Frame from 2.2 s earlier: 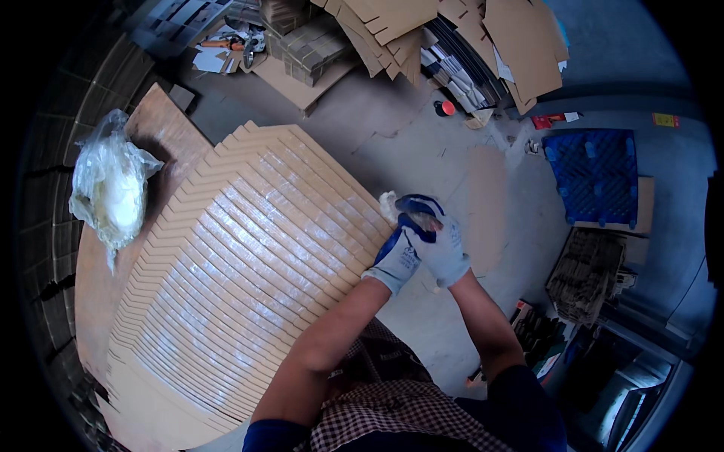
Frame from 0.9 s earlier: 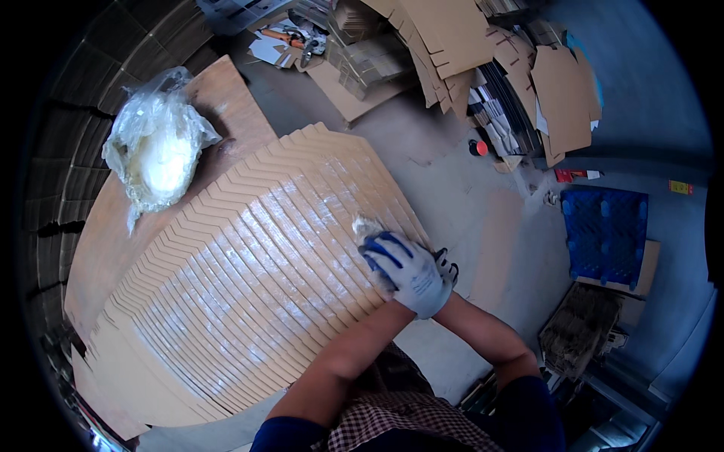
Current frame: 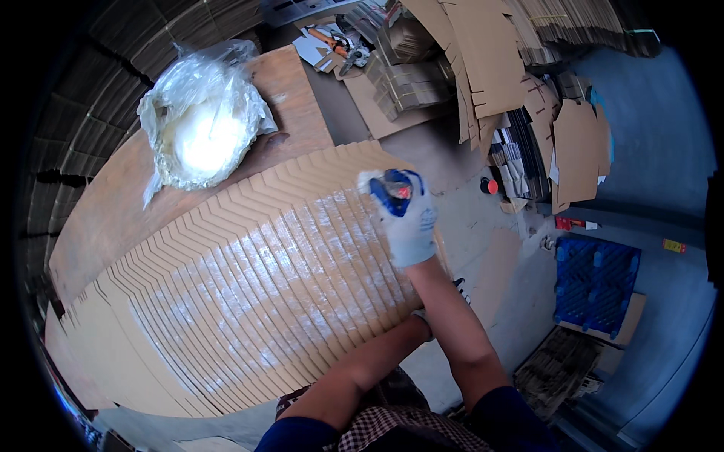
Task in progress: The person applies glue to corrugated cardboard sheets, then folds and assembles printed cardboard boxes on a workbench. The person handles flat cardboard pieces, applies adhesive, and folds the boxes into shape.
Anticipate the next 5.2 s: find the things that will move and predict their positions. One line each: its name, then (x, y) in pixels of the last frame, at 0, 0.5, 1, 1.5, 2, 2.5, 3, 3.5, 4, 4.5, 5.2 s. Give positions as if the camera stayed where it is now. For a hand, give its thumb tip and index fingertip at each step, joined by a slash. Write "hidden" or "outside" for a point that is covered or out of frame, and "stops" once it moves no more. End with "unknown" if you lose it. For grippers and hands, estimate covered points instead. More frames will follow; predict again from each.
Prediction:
glue brush: (385, 186) (401, 178) (389, 239) (422, 260) (440, 205) (453, 183) (285, 121) (204, 115) (449, 165) (429, 188) (460, 243)
left hand: (467, 309)/(473, 303) (469, 307)/(476, 301) (472, 300)/(479, 293) (469, 300)/(478, 292) (460, 306)/(461, 299) (459, 309)/(458, 303) (462, 295)/(461, 289) (473, 300)/(472, 296) (462, 306)/(461, 303) (459, 307)/(459, 302) (459, 304)/(460, 297)
right hand: (375, 189)/(393, 175) (389, 178)/(411, 165) (380, 247)/(390, 226) (415, 272)/(421, 249) (439, 214)/(446, 197) (442, 189)/(456, 174) (259, 144)/(267, 108) (198, 138)/(207, 108) (443, 168)/(451, 154) (427, 199)/(435, 180) (453, 252)/(459, 233)

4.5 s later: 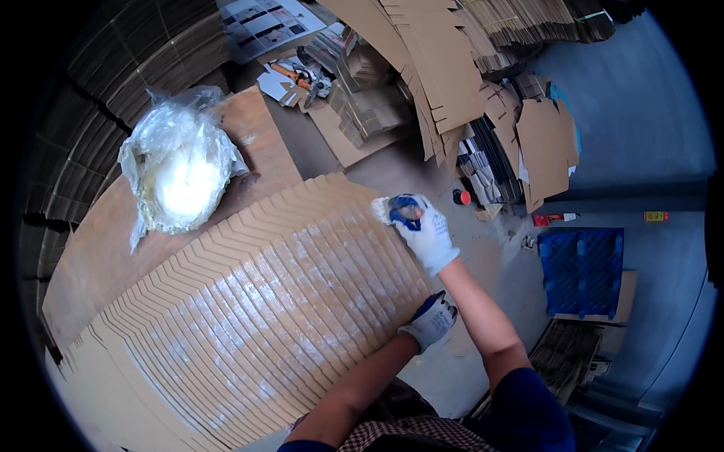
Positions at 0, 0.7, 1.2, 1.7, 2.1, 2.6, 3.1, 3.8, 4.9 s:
glue brush: (396, 210) (434, 257) (428, 280) (423, 285) (413, 298) (352, 326) (228, 288) (233, 268) hidden
left hand: (446, 318)/(445, 314) (446, 315)/(445, 309) (444, 299)/(449, 287) (453, 317)/(459, 297) (459, 322)/(464, 299) (413, 392)/(412, 373) (342, 407)/(339, 391) (345, 403)/(340, 388) (360, 437)/(367, 430)
right hand: (396, 220)/(401, 201) (429, 266)/(432, 248) (434, 287)/(437, 267) (416, 301)/(416, 281) (409, 310)/(411, 293) (353, 332)/(352, 316) (249, 301)/(229, 282) (234, 275)/(221, 258) outside

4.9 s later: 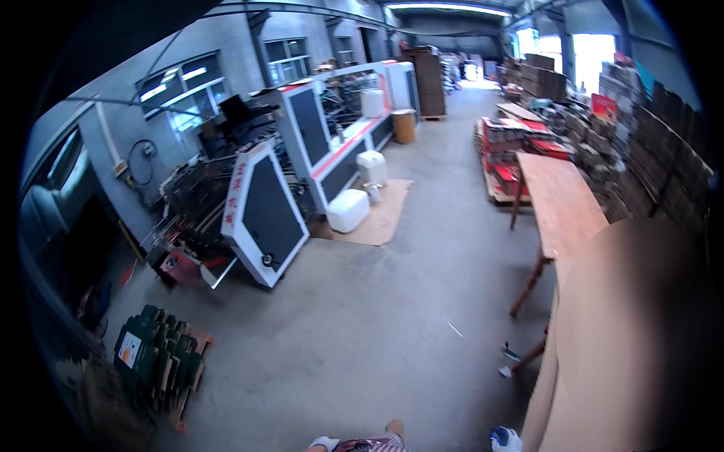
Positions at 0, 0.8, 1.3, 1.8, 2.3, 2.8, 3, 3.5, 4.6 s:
large white sheet with handwriting: hidden (276, 84) (276, 84) (276, 84) (276, 84) (255, 84) (260, 84) (262, 92) (260, 92)
creased brown paper sheet with handwriting: hidden hidden hidden hidden (263, 90) (262, 75) (262, 79) (265, 101) (264, 105)
white sheet with purple printed side: hidden hidden hidden hidden hidden (268, 72) (269, 76) (278, 97) (281, 103)
left hand: (338, 437)/(329, 438) (313, 327)/(312, 334) (291, 260)/(293, 268) (290, 168)/(291, 169) (272, 160)/(272, 158) (272, 154)/(272, 152) (276, 149)/(277, 147) (255, 106)/(262, 104) (264, 116)/(264, 114)
right hand: (492, 437)/(497, 429) (437, 298)/(440, 299) (330, 175)/(332, 173) (303, 116)/(300, 103) (275, 94)/(274, 81) (277, 79)/(278, 77) (279, 82)/(279, 80) (285, 106)/(282, 102) (290, 104)/(285, 101)

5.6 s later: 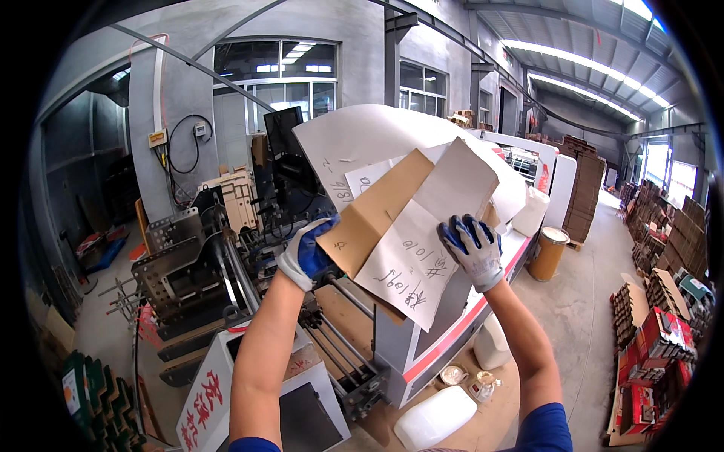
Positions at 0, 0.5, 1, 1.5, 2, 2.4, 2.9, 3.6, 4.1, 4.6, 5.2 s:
large white sheet with handwriting: (373, 138) (377, 165) (415, 220) (420, 325) (437, 351) (467, 352) (457, 350) (441, 343) (446, 347) (442, 343) (439, 339)
creased brown paper sheet with handwriting: (373, 215) (377, 259) (379, 333) (384, 409) (409, 443) (418, 450) (411, 437) (395, 428) (393, 428) (384, 427) (384, 428)
small white sheet with handwriting: (366, 177) (367, 223) (381, 282) (400, 357) (430, 386) (444, 386) (420, 382) (465, 399) (465, 398) (459, 397) (459, 398)
white sheet with purple printed side: (428, 232) (440, 270) (441, 344) (436, 424) outside (511, 436) (531, 437) outside outside outside outside
small brown paper piece with handwriting: (490, 217) (502, 249) (500, 324) (486, 374) (470, 413) (476, 446) (507, 438) outside outside outside outside
left hand: (331, 224)/(344, 218) (364, 254)/(368, 245) (365, 320)/(374, 311) (387, 375)/(404, 378) (417, 400)/(426, 398) (424, 400)/(434, 395) (395, 388)/(401, 382) (387, 380)/(396, 370) (396, 384)/(400, 375) (391, 384)/(396, 376) (389, 384)/(393, 377)
right hand: (453, 244)/(443, 228) (463, 283)/(454, 273) (465, 357)/(457, 347) (436, 450)/(449, 415) outside/(472, 435) outside (514, 450)/(505, 442) outside outside outside outside

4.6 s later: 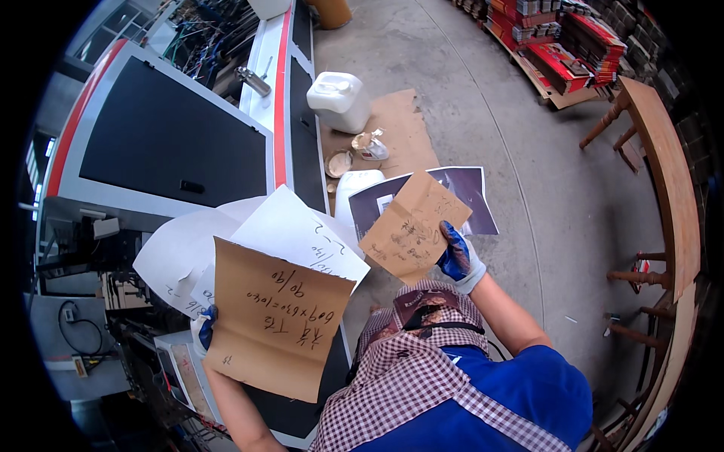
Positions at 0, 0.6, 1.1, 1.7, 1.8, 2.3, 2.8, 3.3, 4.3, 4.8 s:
large white sheet with handwriting: (183, 251) (182, 249) (199, 239) (236, 230) (244, 218) (240, 205) (207, 199) (181, 209) (171, 215) (177, 209)
creased brown paper sheet with handwriting: (277, 319) (278, 318) (285, 307) (292, 342) (293, 339) (282, 319) (337, 286) (349, 280) (350, 298) (348, 299)
small white sheet with handwriting: (288, 232) (292, 231) (288, 233) (265, 278) (266, 277) (239, 269) (234, 286) (209, 287) (189, 291) (192, 293)
white sheet with purple printed side: (450, 201) (451, 223) (413, 234) (376, 276) (385, 274) (384, 285) (394, 277) (393, 284) (404, 292) (401, 293)
small brown paper piece with handwriting: (415, 227) (426, 256) (444, 261) (330, 210) (311, 176) (348, 246) (404, 244) (420, 252) (408, 265) (406, 268)
left hand: (213, 309)/(219, 290) (215, 309)/(220, 291) (221, 303)/(223, 282) (242, 311)/(246, 284) (247, 310)/(250, 286) (233, 297)/(238, 284) (187, 277)/(194, 265) (166, 263)/(167, 252) (137, 265)/(136, 251) (136, 269)/(135, 257)
right hand: (445, 225)/(431, 216) (448, 252)/(439, 242) (462, 242)/(457, 235) (282, 208)/(260, 156) (259, 163)/(250, 116) (314, 233)/(303, 194) (377, 225)/(368, 217) (396, 231)/(385, 222) (393, 247)/(377, 238) (393, 250)/(375, 241)

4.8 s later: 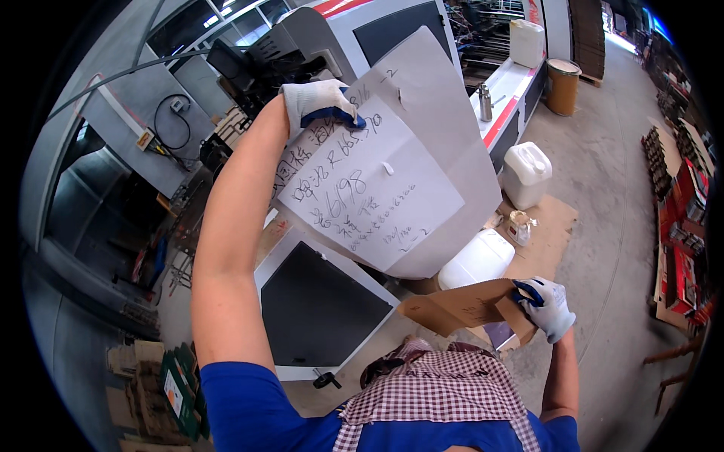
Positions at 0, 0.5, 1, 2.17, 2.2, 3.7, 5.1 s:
large white sheet with handwriting: (428, 130) (444, 126) (456, 154) (393, 170) (394, 169) (404, 170) (398, 178)
creased brown paper sheet with handwriting: (460, 305) (427, 305) (397, 290) (433, 314) stops
small white sheet with handwriting: (371, 188) (388, 203) (386, 219) (429, 257) (430, 257) (424, 259) (424, 257)
white sheet with purple printed side: (498, 333) (491, 320) (489, 327) (490, 335) stops
small brown paper piece with handwriting: (517, 320) (497, 284) (471, 278) (498, 317) (499, 317) (498, 312) (497, 310)
left hand: (350, 127)/(355, 119) (394, 143)/(397, 138) (411, 158)/(409, 151) (381, 126)/(376, 129) (381, 126)/(375, 129) (369, 126)/(385, 127) (375, 125)/(382, 123)
right hand: (521, 300)/(517, 284) (498, 263)/(494, 247) (469, 248)/(466, 235) (499, 293)/(494, 279) stops

